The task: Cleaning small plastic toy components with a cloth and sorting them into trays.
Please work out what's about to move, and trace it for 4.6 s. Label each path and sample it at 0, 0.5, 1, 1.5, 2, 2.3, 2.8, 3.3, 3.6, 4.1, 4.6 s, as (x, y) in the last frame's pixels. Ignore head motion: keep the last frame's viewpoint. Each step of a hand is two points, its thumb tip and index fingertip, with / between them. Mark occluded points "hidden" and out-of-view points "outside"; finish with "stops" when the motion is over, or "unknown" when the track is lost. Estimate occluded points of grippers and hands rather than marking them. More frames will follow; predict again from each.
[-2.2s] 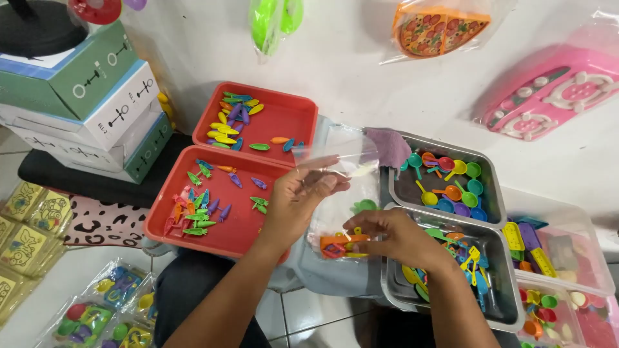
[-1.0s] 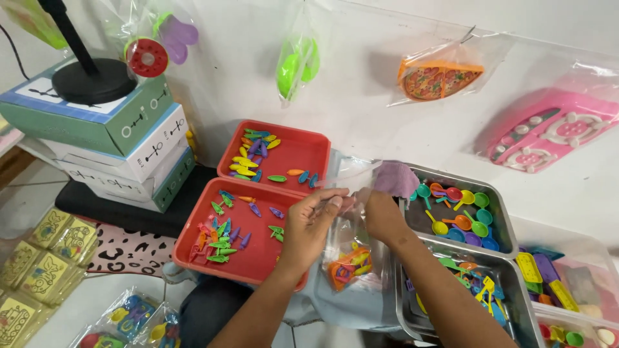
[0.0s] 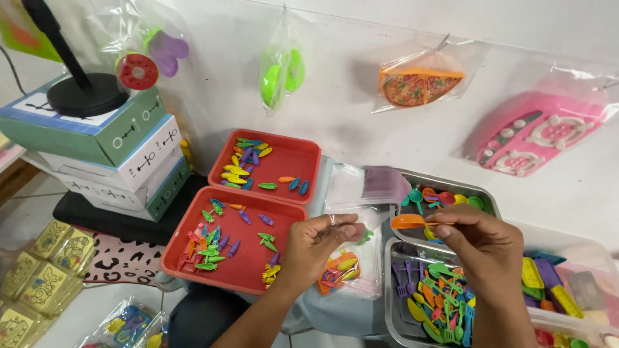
clear plastic bag of toy pieces: (350, 242) (357, 261) (346, 241) (338, 241) (347, 250) (352, 248) (344, 254) (338, 256) (349, 248) (383, 236) (377, 237)
orange toy frying pan: (409, 222) (403, 227) (392, 229) (362, 219) (340, 211) stops
green toy cup: (365, 235) (365, 235) (365, 235) (365, 235) (427, 219) (382, 203) (353, 221) (343, 234) (351, 227) (373, 231) (369, 235)
left hand: (351, 232)/(356, 218) (373, 254)/(380, 237) (339, 215)/(347, 206) (337, 215)/(345, 206) (353, 236)/(361, 217) (362, 243)/(367, 229) (357, 239)/(360, 220) (354, 241)/(362, 216) (350, 235)/(358, 210) (367, 269)/(369, 245) (363, 244)/(366, 220)
right hand: (439, 231)/(440, 220) (431, 244)/(436, 229) (410, 229)/(407, 221) (368, 233)/(370, 224) (447, 218)/(453, 201) (405, 203)/(405, 194) (375, 229)/(374, 214) (363, 235)/(353, 217) (379, 239)/(376, 219) (405, 236)/(407, 231) (395, 240)/(396, 232)

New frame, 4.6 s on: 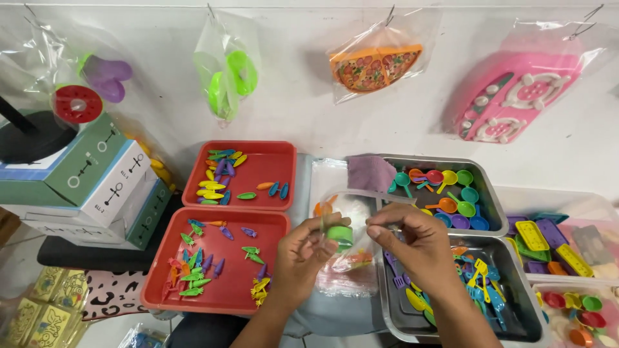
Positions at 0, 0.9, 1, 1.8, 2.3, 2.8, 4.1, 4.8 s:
clear plastic bag of toy pieces: (353, 235) (350, 236) (338, 218) (302, 195) (320, 205) (366, 230) (360, 228) (351, 226)
orange toy frying pan: (322, 210) (322, 210) (322, 210) (322, 210) (325, 200) (503, 185) (361, 227) (354, 241)
green toy cup: (339, 237) (338, 247) (331, 242) (276, 222) (284, 235) (328, 252) (328, 245) (325, 245)
left hand: (337, 246)/(339, 218) (350, 265)/(352, 238) (344, 257)/(343, 233) (305, 228)/(298, 210) (317, 240)/(315, 220) (350, 264)/(346, 247) (346, 256)/(349, 240) (347, 257)/(346, 235)
right hand: (372, 234)/(372, 227) (371, 243)/(366, 202) (357, 253)/(347, 220) (348, 217)/(342, 206) (335, 205)/(333, 202) (530, 204)/(547, 193) (377, 230)/(375, 217) (364, 230)/(360, 225)

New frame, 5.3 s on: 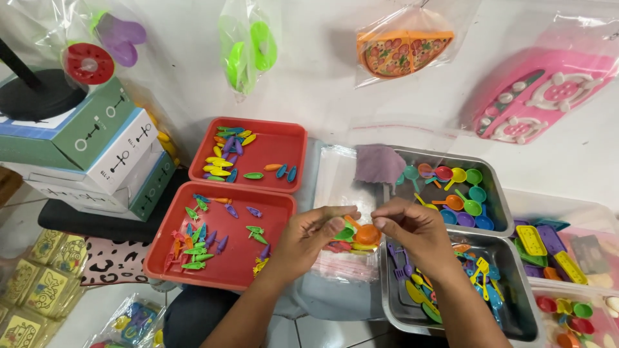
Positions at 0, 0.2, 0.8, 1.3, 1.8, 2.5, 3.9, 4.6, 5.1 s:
clear plastic bag of toy pieces: (366, 213) (361, 212) (353, 211) (352, 225) (355, 228) (381, 241) (361, 205) (362, 214) (345, 233)
orange toy frying pan: (367, 234) (364, 235) (355, 230) (356, 231) (362, 232) (391, 239) (365, 205) (364, 212) (334, 263)
green toy cup: (343, 231) (340, 231) (333, 223) (334, 226) (339, 228) (361, 232) (338, 205) (341, 212) (326, 236)
left hand: (344, 222)/(356, 211) (337, 216)/(349, 207) (326, 208)/(328, 196) (335, 211)/(329, 198) (334, 213)/(335, 208) (360, 253)/(354, 238) (353, 237)/(349, 218) (354, 246)/(355, 223) (341, 272)/(335, 257)
right hand: (377, 222)/(372, 214) (379, 220)/(373, 215) (384, 217)/(380, 211) (382, 218)/(387, 203) (388, 220)/(391, 212) (419, 210)/(419, 197) (379, 235)/(385, 215) (379, 242)/(374, 222) (432, 207)/(407, 184)

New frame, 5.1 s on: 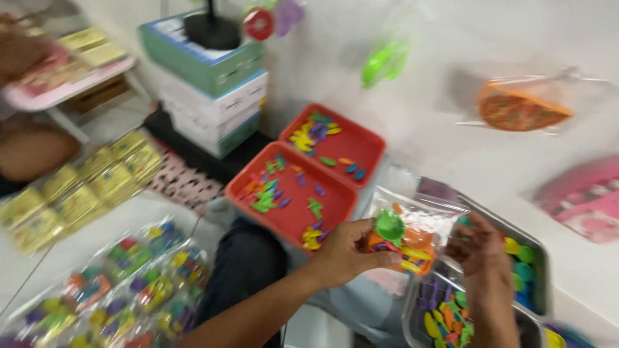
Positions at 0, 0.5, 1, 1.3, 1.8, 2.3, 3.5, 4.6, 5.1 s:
clear plastic bag of toy pieces: (408, 230) (45, 241) outside outside outside (181, 313) hidden hidden hidden
orange toy frying pan: (417, 238) (60, 230) outside outside outside (185, 301) hidden hidden hidden
green toy cup: (389, 226) (26, 245) outside outside outside (175, 311) hidden hidden hidden
yellow toy stove: hidden hidden hidden hidden hidden hidden hidden (588, 347) (547, 322)
left hand: (394, 260)/(389, 248) (60, 266)/(54, 263) outside outside outside (187, 319)/(170, 325) unknown
right hand: (492, 241)/(469, 215) (301, 276)/(298, 251) (200, 285)/(199, 274) (199, 285)/(200, 277) (200, 292)/(201, 288) (196, 290)/(197, 290) (436, 283)/(435, 275) outside (556, 334)/(550, 331)

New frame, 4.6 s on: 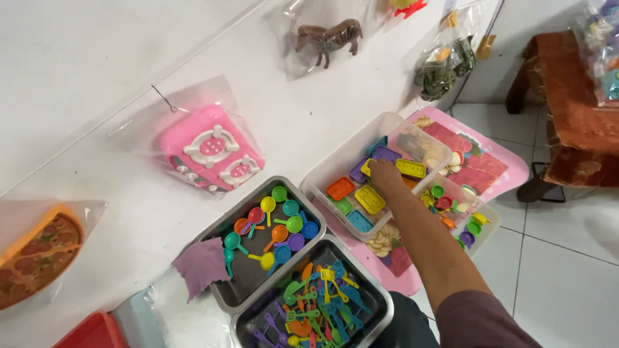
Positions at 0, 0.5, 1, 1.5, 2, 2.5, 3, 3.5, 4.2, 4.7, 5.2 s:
yellow toy stove: (368, 168) (348, 175) (302, 213) outside outside outside outside outside outside outside outside
purple cleaning cloth: (202, 266) (202, 266) (202, 266) (202, 266) (125, 287) (166, 332) outside outside outside outside outside
right hand: (366, 179)/(370, 168) (356, 177)/(354, 177) (314, 197)/(303, 183) outside (126, 306)/(112, 307) outside/(135, 346) outside outside outside outside outside

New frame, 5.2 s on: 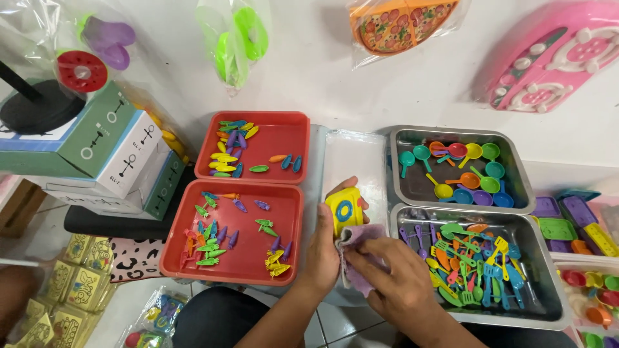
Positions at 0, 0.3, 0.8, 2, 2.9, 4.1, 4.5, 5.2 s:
yellow toy stove: (346, 217) (339, 216) (354, 227) (339, 222) (337, 208) (356, 251) (368, 223) (332, 206)
purple cleaning cloth: (361, 255) (362, 252) (382, 237) (357, 242) (349, 235) (366, 229) (405, 241) (412, 244)
left hand: (316, 205)/(352, 180) (303, 204)/(342, 176) (330, 212)/(365, 188) (313, 195)/(350, 185) (303, 209)/(345, 184) (339, 212)/(361, 190) (323, 205)/(346, 188) (314, 197)/(331, 169)
right hand: (366, 274)/(348, 252) (365, 269)/(351, 249) (383, 250)/(375, 221) (365, 264)/(350, 236) (351, 272)/(335, 235) (377, 252)/(369, 218) (398, 248)/(397, 215) (422, 222)/(410, 217)

